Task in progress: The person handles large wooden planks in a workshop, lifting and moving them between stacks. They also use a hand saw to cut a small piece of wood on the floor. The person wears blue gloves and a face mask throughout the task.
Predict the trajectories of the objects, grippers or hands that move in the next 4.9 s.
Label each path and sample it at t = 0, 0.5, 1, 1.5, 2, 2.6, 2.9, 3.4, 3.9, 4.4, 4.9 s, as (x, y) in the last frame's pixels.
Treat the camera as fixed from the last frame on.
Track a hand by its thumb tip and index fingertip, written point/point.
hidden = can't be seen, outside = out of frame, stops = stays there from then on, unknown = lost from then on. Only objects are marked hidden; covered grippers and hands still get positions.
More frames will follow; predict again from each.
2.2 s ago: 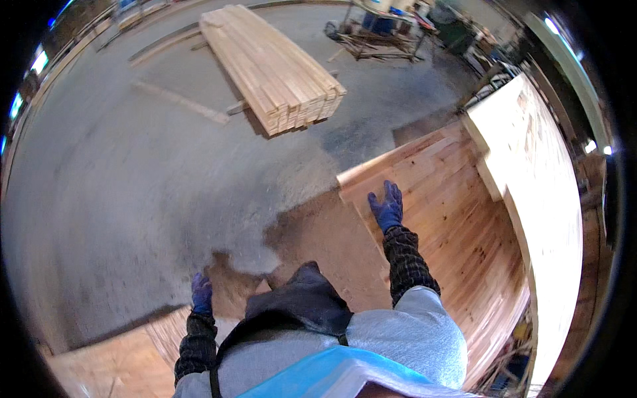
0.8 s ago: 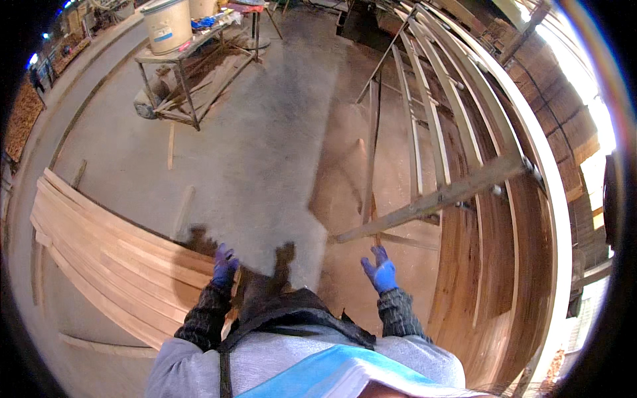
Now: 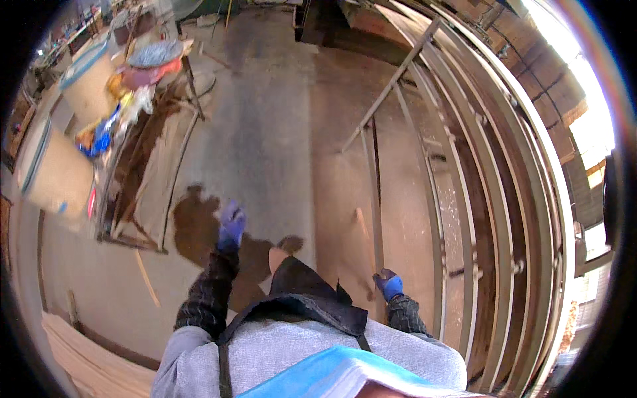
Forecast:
large glued wooden panel: (393, 25) (393, 25) (393, 25) (393, 25) (399, 18) (428, 32) (432, 41) (447, 41) (455, 40) (451, 34) (437, 21)
left hand: (239, 215)/(240, 209) (194, 153)/(190, 154) (278, 42)/(280, 43) (289, 46)/(287, 49) (336, 17)/(338, 18) (388, 6)/(396, 3) (389, 11)/(399, 10) (427, 23)/(430, 30) (438, 32)/(443, 39) (442, 40)/(446, 43) (349, 30)/(351, 33)
right hand: (372, 275)/(380, 271) (341, 102)/(348, 100) (365, 57)/(372, 56) (365, 10)/(373, 6) (367, 11)/(369, 12) (384, 31)/(390, 32) (393, 43)/(400, 44) (405, 46)/(412, 39) (417, 49)/(425, 51) (422, 60)/(430, 62) (397, 32)/(405, 27)

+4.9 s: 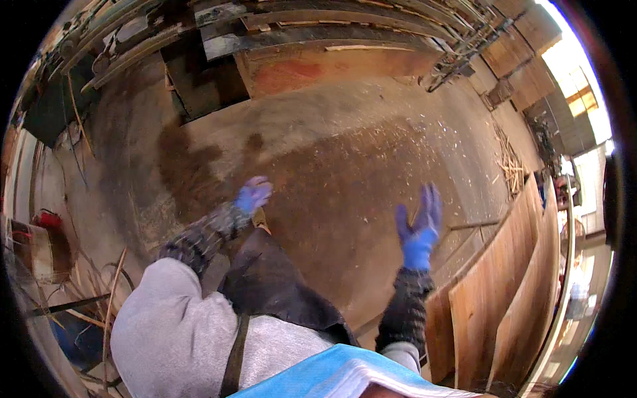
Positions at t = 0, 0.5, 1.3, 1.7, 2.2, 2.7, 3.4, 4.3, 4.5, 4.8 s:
narrow wooden strip: hidden hidden hidden (255, 7) (256, 5) (283, 28) (283, 42) (281, 42) (277, 37) hidden
left hand: (264, 190)/(270, 181) (218, 196)/(217, 197) (322, 166)/(319, 165) (323, 205)/(319, 207) (332, 206)/(328, 208) (334, 210)/(331, 213) (333, 210)/(330, 212) (328, 196)/(324, 198) stops
right hand: (402, 210)/(426, 188) (281, 57)/(287, 41) (280, 21)/(275, 16) (276, 19)/(269, 4) (265, 12)/(260, 2) (296, 26)/(292, 22) (299, 44)/(291, 34) (287, 43)/(277, 35) (281, 33)/(273, 26) (278, 22)/(271, 16)

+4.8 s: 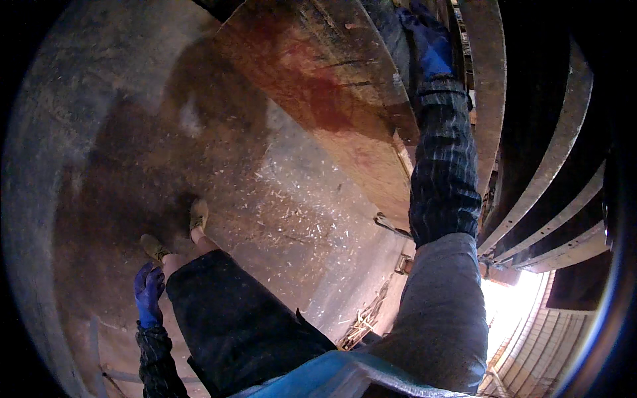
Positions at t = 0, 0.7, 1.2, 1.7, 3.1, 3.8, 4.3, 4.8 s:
left hand: (152, 275)/(150, 264) (148, 275)/(148, 266) (140, 288)/(137, 275) (212, 278)/(207, 268) (277, 292)/(270, 284) (272, 304)/(266, 297) (267, 307)/(258, 297) (278, 304)/(268, 296)
right hand: (406, 16)/(411, 4) (400, 21)/(404, 11) (398, 129)/(411, 110) (457, 160)/(463, 153) (438, 135)/(443, 122) (438, 123)/(444, 109) (485, 184)/(499, 170) (492, 141)/(488, 124)

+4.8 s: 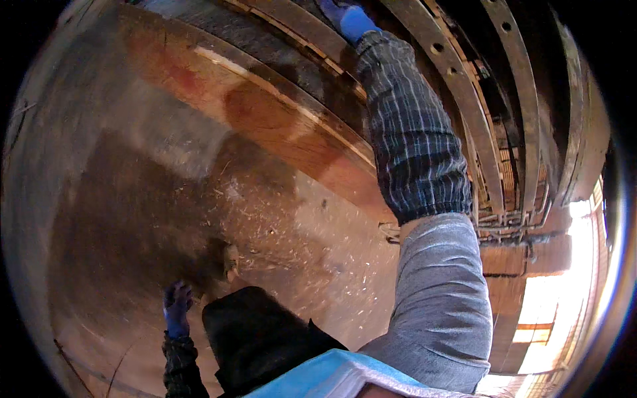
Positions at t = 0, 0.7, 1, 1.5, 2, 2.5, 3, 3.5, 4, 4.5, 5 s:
left hand: (183, 291)/(178, 282) (191, 295)/(190, 288) (208, 299)/(208, 291) (239, 306)/(235, 299) (213, 305)/(211, 296) (240, 295)/(237, 287) (239, 314)/(234, 306) (243, 301)/(237, 295) (233, 299)/(227, 293) (229, 315)/(224, 310) (233, 303)/(228, 298)
right hand: outside/(333, 0) (408, 78)/(408, 69) (413, 79)/(412, 70) (440, 156)/(446, 139) (425, 218)/(437, 199) (415, 238)/(422, 224) (414, 160)/(421, 140) (401, 81)/(400, 75) (402, 106)/(405, 87) (343, 83)/(347, 76) (354, 128)/(362, 114)

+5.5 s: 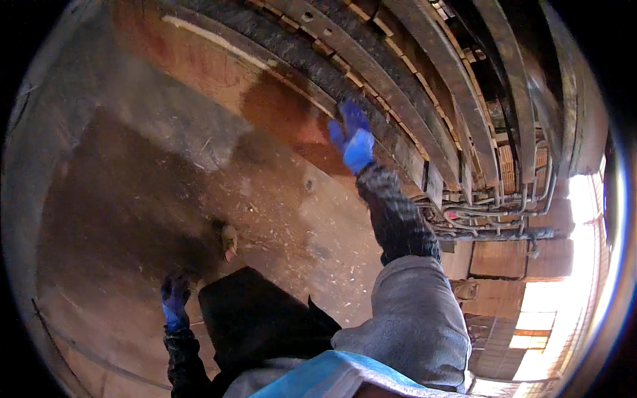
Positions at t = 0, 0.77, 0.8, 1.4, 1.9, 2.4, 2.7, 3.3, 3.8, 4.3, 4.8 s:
left hand: (175, 280)/(173, 274) (178, 290)/(177, 283) (177, 288)/(177, 281) (154, 269)/(154, 260) (119, 255)/(120, 247) (41, 174)/(44, 167) unknown
right hand: (333, 123)/(344, 106) (340, 255)/(349, 240) (342, 259)/(351, 245) (327, 278)/(332, 276) (307, 252)/(305, 249) (216, 161)/(218, 160) (102, 101)/(104, 98) unknown

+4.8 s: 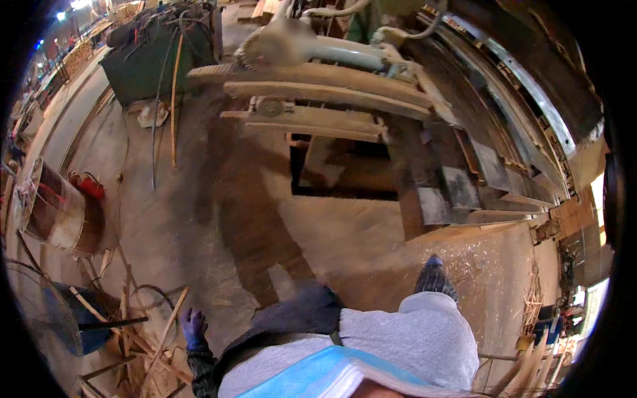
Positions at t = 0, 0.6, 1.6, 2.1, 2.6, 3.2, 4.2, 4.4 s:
left hand: (197, 311)/(192, 305) (154, 180)/(156, 178) (197, 72)/(200, 74) (194, 64)/(194, 67) (227, 25)/(228, 26) (235, 13)/(235, 15) (251, 1)/(251, 3) (249, 3)/(249, 5)
right hand: (430, 253)/(435, 250) (337, 224)/(343, 221) (255, 157)/(258, 161) (260, 61)/(259, 63) (272, 56)/(274, 60) (273, 24)/(275, 27) (270, 19)/(270, 20) (275, 20)/(275, 21)

